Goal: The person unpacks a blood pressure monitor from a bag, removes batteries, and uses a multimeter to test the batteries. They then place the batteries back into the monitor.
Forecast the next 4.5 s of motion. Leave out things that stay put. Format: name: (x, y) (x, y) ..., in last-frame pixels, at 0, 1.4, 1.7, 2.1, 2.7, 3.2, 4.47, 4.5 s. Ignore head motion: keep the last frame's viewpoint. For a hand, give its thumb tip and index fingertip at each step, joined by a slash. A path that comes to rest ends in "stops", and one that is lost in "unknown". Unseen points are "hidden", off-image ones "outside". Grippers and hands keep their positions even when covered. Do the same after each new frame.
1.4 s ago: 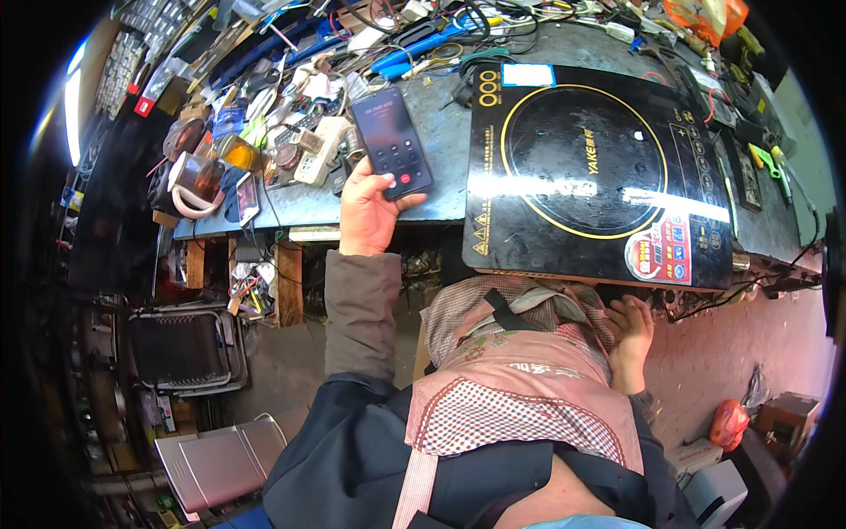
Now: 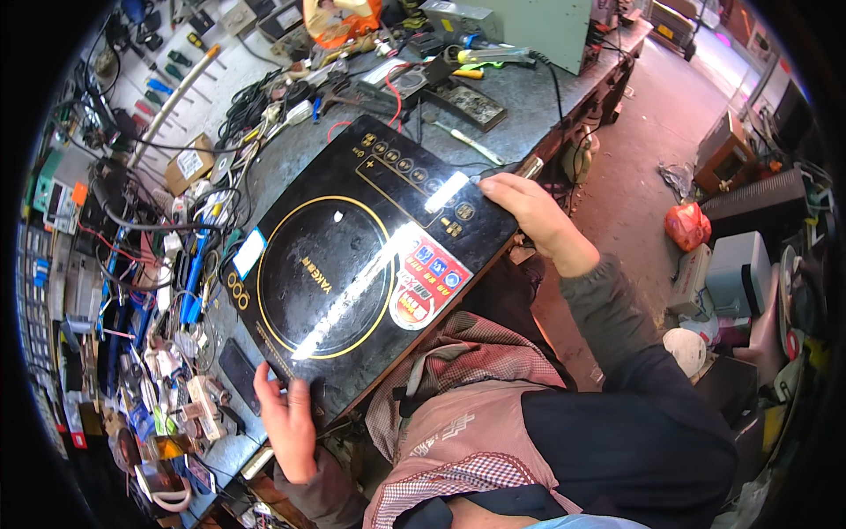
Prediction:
black and gold induction cooker: (364, 264) (432, 255) (546, 261) (618, 259) (674, 340) (626, 356) (641, 410) (642, 411)
left hand: (292, 382)/(266, 364) (347, 384)/(342, 359) (448, 363)/(437, 333) (487, 363)/(446, 289) (605, 370)/(634, 318) (625, 373)/(659, 345) (534, 318)/(545, 304) (531, 317)/(543, 304)
right hand: (486, 186)/(475, 193) (573, 209)/(537, 158) (722, 233)/(698, 169) (717, 291)/(717, 248) (752, 319)/(753, 308) (647, 392)/(652, 331) (627, 437)/(644, 436) (629, 438)/(646, 438)

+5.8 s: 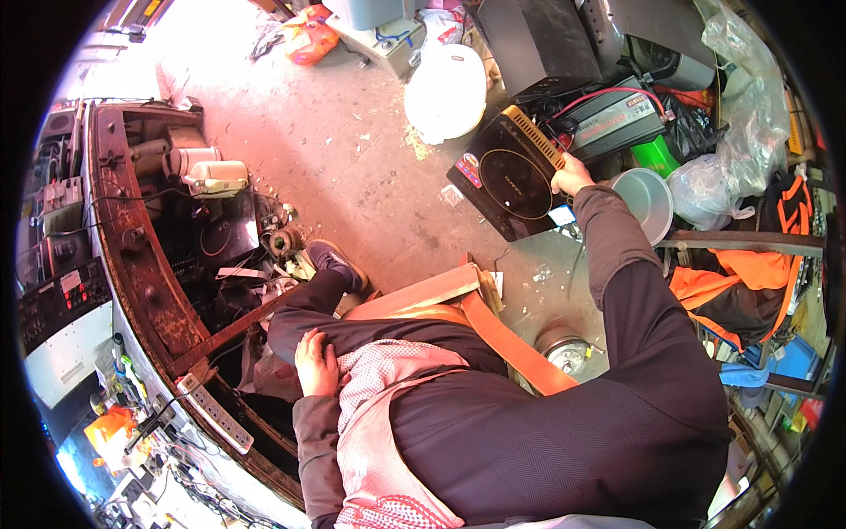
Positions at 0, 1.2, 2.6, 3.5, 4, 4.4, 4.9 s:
black and gold induction cooker: (510, 176) (422, 279) hidden hidden hidden hidden hidden
orange tote bag: (112, 436) (112, 436) (112, 436) (112, 436) (119, 438) (125, 442) (165, 496)
left hand: (330, 347)/(322, 335) (313, 394)/(303, 386) (344, 520)/(338, 520) (265, 477)/(261, 474) (270, 479)/(260, 474) (268, 479)/(262, 476) (249, 474)/(248, 468)
right hand: (554, 185)/(552, 160) (379, 257)/(351, 262) (295, 502)/(289, 503) (147, 459)/(132, 451) (116, 435)/(105, 423) (123, 434)/(120, 423) (135, 493)/(132, 496)

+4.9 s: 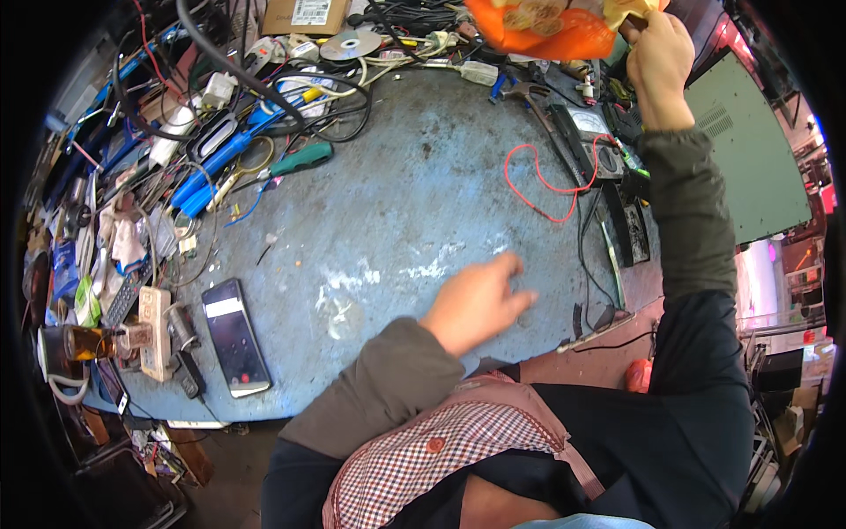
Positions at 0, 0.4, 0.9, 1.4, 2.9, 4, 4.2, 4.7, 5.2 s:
orange tote bag: (555, 24) (486, 115) (527, 297) (552, 417) (492, 251) (464, 287) (445, 321) (431, 333) (428, 363)
left hand: (527, 300)/(513, 274) (347, 141)/(377, 128) (418, 191)/(392, 152) (493, 247)/(466, 216) (450, 258)/(459, 245) (446, 290)/(438, 286) (460, 295)/(445, 290) (448, 287)/(452, 272) (444, 275)/(447, 266)
right hand: (632, 20)/(633, 7) (535, 153)/(532, 136) (565, 270)/(569, 267) (538, 217)/(540, 196) (458, 265)/(465, 245) (459, 279)/(456, 271) (459, 275)/(454, 270) (466, 276)/(466, 270) (466, 286)/(463, 279)

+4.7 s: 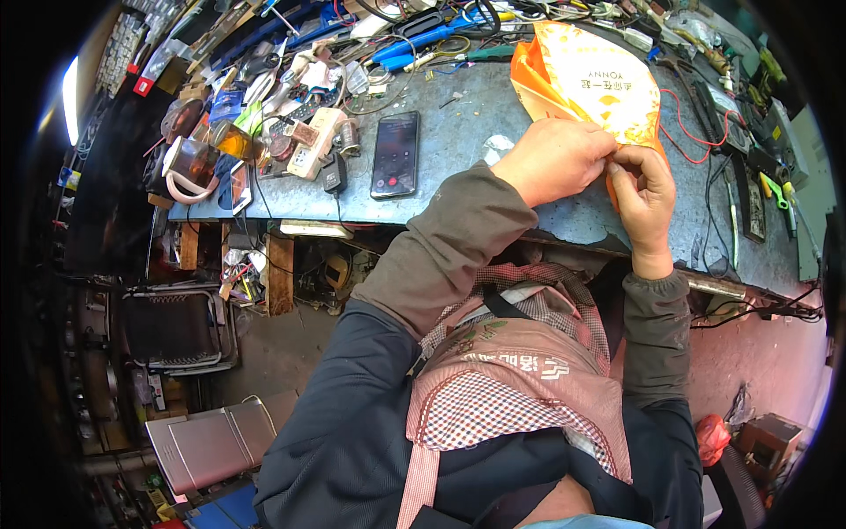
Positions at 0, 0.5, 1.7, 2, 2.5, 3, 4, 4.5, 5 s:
orange tote bag: (587, 86) (586, 87) (591, 90) (595, 100) (603, 96) (615, 99) (605, 97) (586, 77) (612, 87)
left hand: (599, 163)/(605, 152) (599, 147)/(602, 141) (596, 146)/(607, 136) (556, 107)/(552, 100) (547, 106)/(555, 101) (570, 156)/(568, 158) (583, 178)/(586, 125) (547, 150)/(559, 107) (546, 165)/(517, 148)
right hand: (615, 167)/(616, 157) (614, 168)/(613, 152) (610, 168)/(608, 157) (607, 169)/(611, 163) (606, 169)/(610, 162) (605, 155)/(614, 139) (615, 143)/(632, 127) (651, 100)/(643, 81) (723, 76)/(727, 60)

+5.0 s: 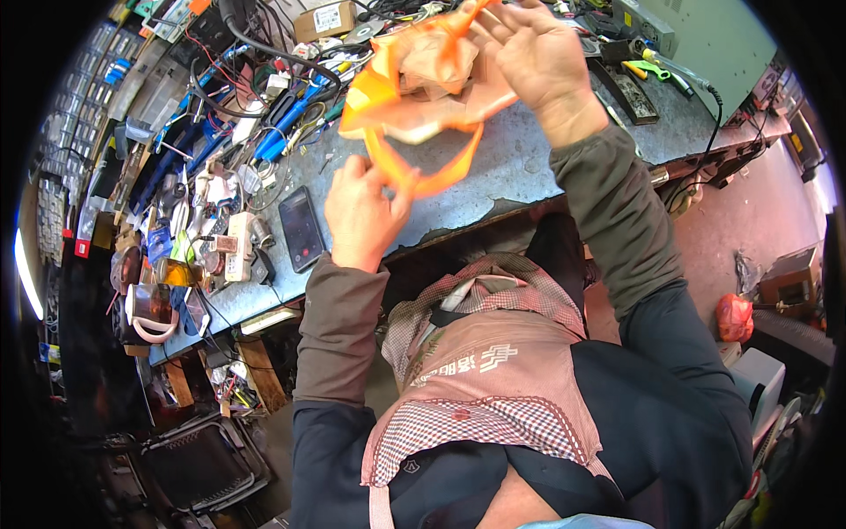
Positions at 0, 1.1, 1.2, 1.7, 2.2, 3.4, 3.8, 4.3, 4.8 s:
orange tote bag: (426, 82) (422, 124) (417, 120) (426, 120) (459, 105) (236, 98) (202, 175) (286, 57) (474, 18)
gray blood pressure cuff: hidden hidden hidden hidden hidden (511, 88) (492, 111) stops
white blood pressure monitor: hidden hidden hidden hidden hidden hidden (481, 60) (447, 133) (447, 133)
clear plastic bag: hidden hidden hidden hidden hidden (559, 51) (521, 67) (579, 62) (581, 61)
left hand: (414, 176)/(385, 176) (496, 263)/(503, 250) (477, 260)/(482, 241) (339, 95)/(362, 96) (333, 27)/(350, 31) (147, 185)/(165, 157) (163, 222)/(171, 190) (265, 120)/(272, 104) (440, 67)/(400, 53)
right hand: (512, 5)/outside (445, 126)/(436, 112) (443, 130)/(433, 115) (429, 134)/(419, 117) (468, 82)/(445, 70) (535, 80)/(548, 64) (514, 98)/(525, 77) (565, 81)/(545, 73) (555, 81)/(536, 76)

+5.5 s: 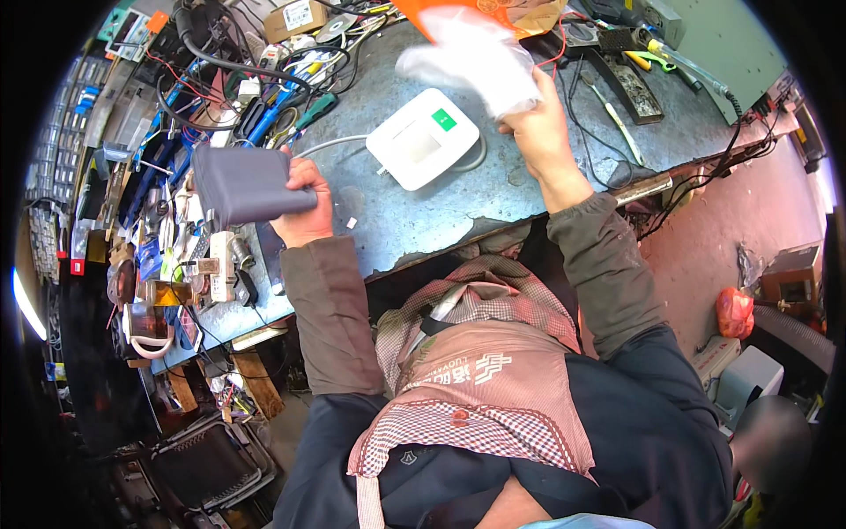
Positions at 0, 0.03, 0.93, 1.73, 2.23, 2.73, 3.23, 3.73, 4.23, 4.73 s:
gray blood pressure cuff: (249, 184) (244, 195) (360, 213) stops
white blood pressure monitor: (423, 139) (423, 139) (423, 139) (267, 113) (337, 124) (301, 138) (290, 143) (293, 168) (344, 183) (493, 171)
clear plastic bag: (476, 60) (474, 67) (482, 53) (490, 52) (487, 56) (466, 86) (450, 73) (437, 113) stops
left hand: (270, 170)/(281, 147) (270, 171)/(281, 148) (347, 151)/(324, 118) (219, 150)/(285, 83) (350, 196)/(315, 85) (269, 191)/(314, 103) (236, 171)/(298, 113) (302, 216)/(300, 123) (386, 263)/(375, 154) (472, 215)/(471, 124)
right hand: (499, 101)/(507, 74) (498, 103)/(511, 67) (515, 88)/(507, 79) (514, 85)/(505, 85) (517, 90)/(504, 86) (496, 97)/(511, 65) (480, 112)/(496, 60) (439, 144)/(438, 132) (404, 187)/(395, 213) (535, 127)/(508, 128)

